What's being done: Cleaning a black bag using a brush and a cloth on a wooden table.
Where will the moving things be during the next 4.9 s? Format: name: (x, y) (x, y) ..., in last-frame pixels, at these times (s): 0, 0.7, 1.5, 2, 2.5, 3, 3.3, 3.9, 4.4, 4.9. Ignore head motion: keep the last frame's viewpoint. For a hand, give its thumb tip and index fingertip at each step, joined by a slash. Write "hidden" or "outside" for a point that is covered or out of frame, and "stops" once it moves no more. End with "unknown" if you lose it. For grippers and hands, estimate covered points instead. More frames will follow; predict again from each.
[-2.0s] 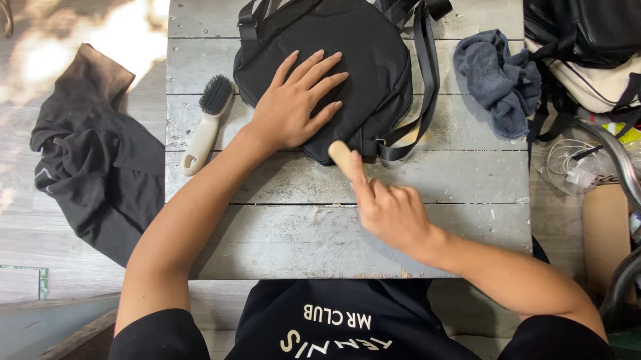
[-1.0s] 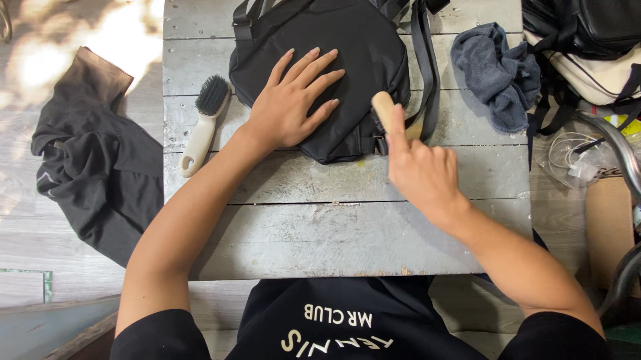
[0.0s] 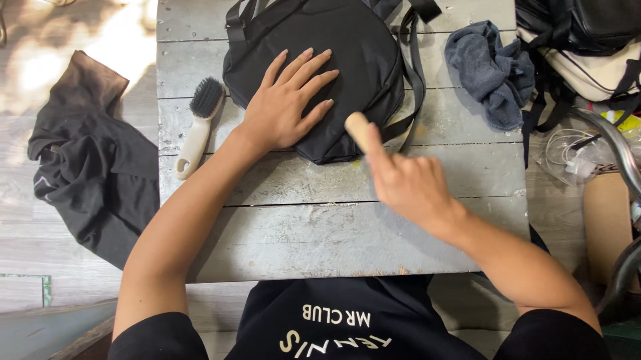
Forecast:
wooden brush: (368, 140) (368, 137) (465, 82) (453, 79) (343, 152) (333, 162) (348, 139) (357, 141) (370, 130) (411, 89)
left hand: (331, 104)/(337, 73) (330, 102)/(336, 72) (374, 167)/(387, 133) (360, 116)/(360, 102) (335, 102)/(333, 90) stops
right hand: (371, 158)/(365, 123) (370, 159)/(372, 122) (459, 111)/(480, 71) (451, 108)/(466, 72) (353, 164)/(345, 140) (346, 171)/(331, 148) (353, 149)/(345, 123) (366, 160)/(358, 123) (375, 145)/(365, 112) (414, 104)/(410, 69)

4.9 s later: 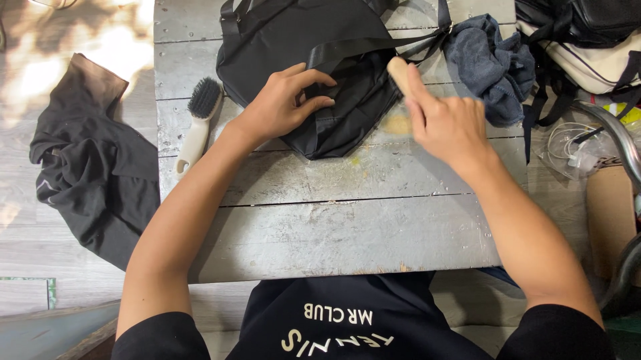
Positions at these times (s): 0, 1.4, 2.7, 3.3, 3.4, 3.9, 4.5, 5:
wooden brush: (410, 85) (376, 125) (396, 99) (383, 115) (402, 91) (383, 104) (349, 140) (337, 145)
right hand: (413, 100)/(408, 65) (389, 126)/(361, 115) (407, 97)/(399, 95) (395, 111)/(383, 111) (416, 86)/(410, 88) (397, 100)/(390, 97) (357, 135)/(348, 133) (346, 137)/(335, 139)

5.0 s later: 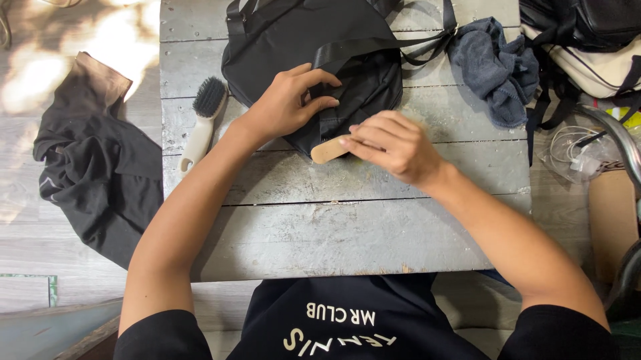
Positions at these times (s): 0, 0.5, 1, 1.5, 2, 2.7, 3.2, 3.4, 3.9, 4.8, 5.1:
wooden brush: (342, 146) (355, 132) (371, 107) (368, 112) (348, 134) (358, 138) (371, 136) (367, 141) (352, 152) (346, 201) (340, 191)
right hand: (351, 138)/(340, 139) (368, 122)/(352, 125) (386, 97)/(370, 101) (378, 102)/(365, 103) (356, 125)/(347, 125) (373, 133)/(356, 133) (388, 130)/(368, 133) (378, 134)/(361, 138) (363, 149)/(354, 150) (348, 198)/(344, 175) (456, 63)/(524, 6)

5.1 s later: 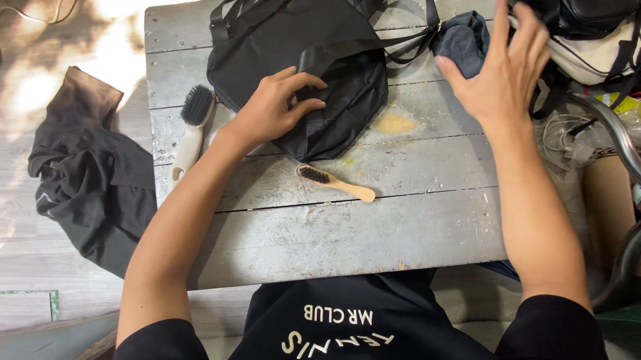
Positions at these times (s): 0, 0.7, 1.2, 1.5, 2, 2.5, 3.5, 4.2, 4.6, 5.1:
blue-gray cloth: (468, 48) (352, 136) (390, 104) (369, 127) (382, 119) (387, 117) (398, 122) (368, 137) (372, 136) (390, 133)
right hand: (439, 59)/outside (326, 163)/(314, 166) (381, 124)/(344, 128) (342, 150)/(318, 156) (350, 141)/(338, 148) (368, 135)/(346, 136) (377, 136)/(348, 138) (343, 156)/(310, 159) (313, 191)/(310, 157) (371, 153)/(342, 145)

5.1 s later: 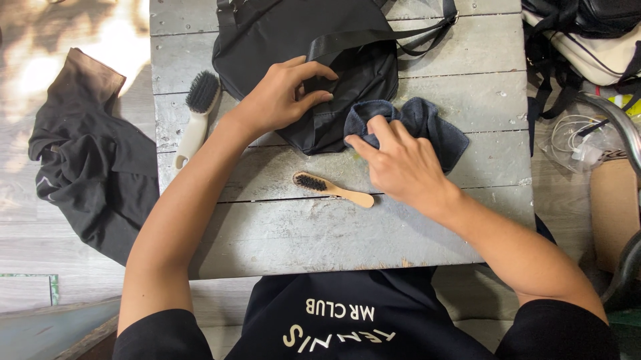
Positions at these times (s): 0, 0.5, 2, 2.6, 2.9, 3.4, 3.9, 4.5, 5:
wooden brush: (333, 190) (333, 190) (332, 191) (393, 78) (405, 70) (395, 96) (380, 112) (383, 106) (368, 119)
blue-gray cloth: (407, 128) (432, 97) (481, 88) stops
left hand: (331, 96)/(335, 80) (331, 96)/(335, 80) (337, 111)/(339, 77) (324, 94)/(333, 77) (316, 89)/(328, 82) (312, 79)/(321, 78) stops
right hand: (381, 148)/(352, 138) (432, 77)/(407, 59) (344, 185)/(348, 176) (406, 95)/(409, 84) (418, 78)/(413, 52) (390, 117)/(399, 84) (375, 134)/(378, 99) (380, 123)/(382, 80) (369, 138)/(366, 106)

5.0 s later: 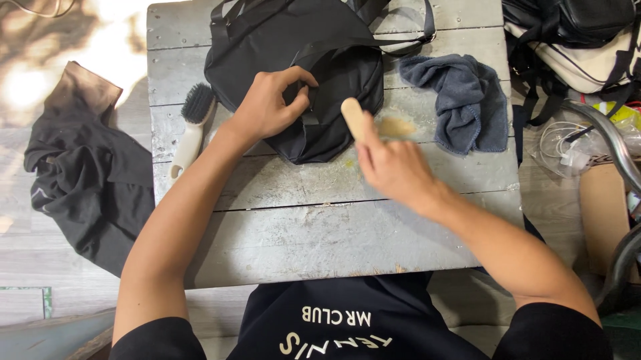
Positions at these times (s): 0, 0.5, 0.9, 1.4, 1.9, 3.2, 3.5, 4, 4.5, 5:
wooden brush: (359, 128) (384, 102) (387, 97) (381, 102) (360, 132) (384, 100) (357, 131) (378, 106) (383, 101) (362, 126)
right hand: (360, 146)/(356, 116) (381, 120)/(383, 98) (385, 113)/(387, 86) (377, 120)/(378, 91) (359, 150)/(360, 119) (378, 117)/(383, 93) (358, 149)/(359, 121) (378, 122)/(378, 98) (380, 117)/(382, 92) (360, 148)/(360, 118)

